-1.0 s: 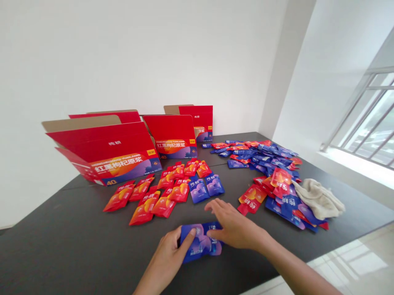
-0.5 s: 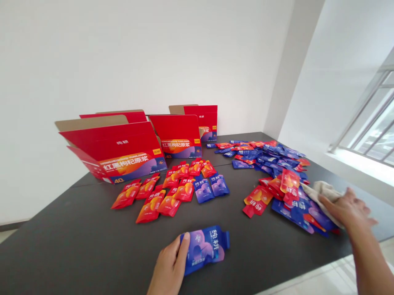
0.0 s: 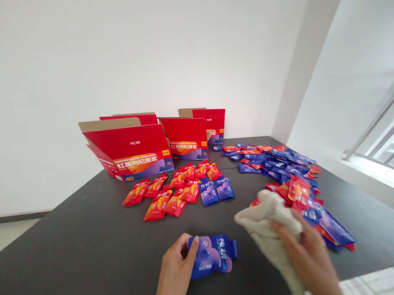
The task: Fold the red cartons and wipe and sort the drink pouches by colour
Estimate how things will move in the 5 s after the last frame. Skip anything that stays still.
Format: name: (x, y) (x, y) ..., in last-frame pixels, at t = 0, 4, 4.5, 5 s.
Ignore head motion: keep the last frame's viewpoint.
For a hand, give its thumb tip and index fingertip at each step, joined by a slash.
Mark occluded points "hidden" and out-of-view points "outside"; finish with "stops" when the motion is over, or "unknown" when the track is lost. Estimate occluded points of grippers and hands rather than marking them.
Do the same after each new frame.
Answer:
off-white wiping cloth: (271, 229) (205, 249) (223, 231) (229, 230)
right hand: (278, 227)/(276, 214) (216, 257)/(212, 243) (227, 235)/(224, 226) (232, 220)/(234, 221)

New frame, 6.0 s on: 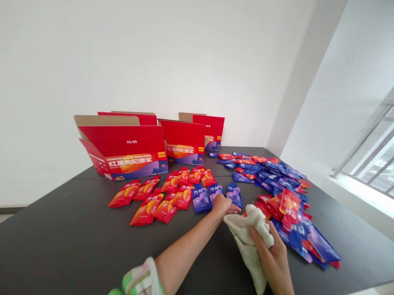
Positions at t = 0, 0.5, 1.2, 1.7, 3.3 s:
off-white wiping cloth: (249, 238) (260, 235) (253, 235) (266, 243) (266, 243)
blue drink pouch: (227, 190) (232, 202) stops
blue drink pouch: (242, 178) (242, 178) (239, 177) (233, 177) (204, 263)
right hand: (252, 230)/(253, 229) (263, 230)/(263, 228) (258, 234)/(259, 223) (276, 195)/(278, 197) (213, 218)/(212, 239)

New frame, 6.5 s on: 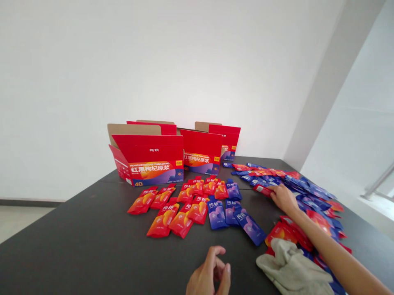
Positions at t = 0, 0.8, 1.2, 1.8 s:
off-white wiping cloth: (292, 270) (292, 270) (292, 270) (315, 287)
red drink pouch: (265, 189) (272, 203) (238, 268) (225, 291)
left hand: (224, 265)/(225, 254) (225, 250)/(229, 247) (241, 248)/(240, 231) (225, 266)/(229, 272)
right hand: (269, 194)/(268, 189) (284, 203)/(276, 198) (256, 260)/(247, 255) (262, 263)/(264, 246)

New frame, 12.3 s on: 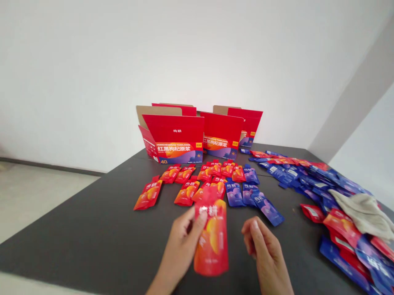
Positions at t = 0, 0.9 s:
red drink pouch: (211, 235) (140, 199)
left hand: (206, 210)/(211, 216) (187, 198)/(186, 187)
right hand: (253, 225)/(244, 240) (296, 215)/(298, 210)

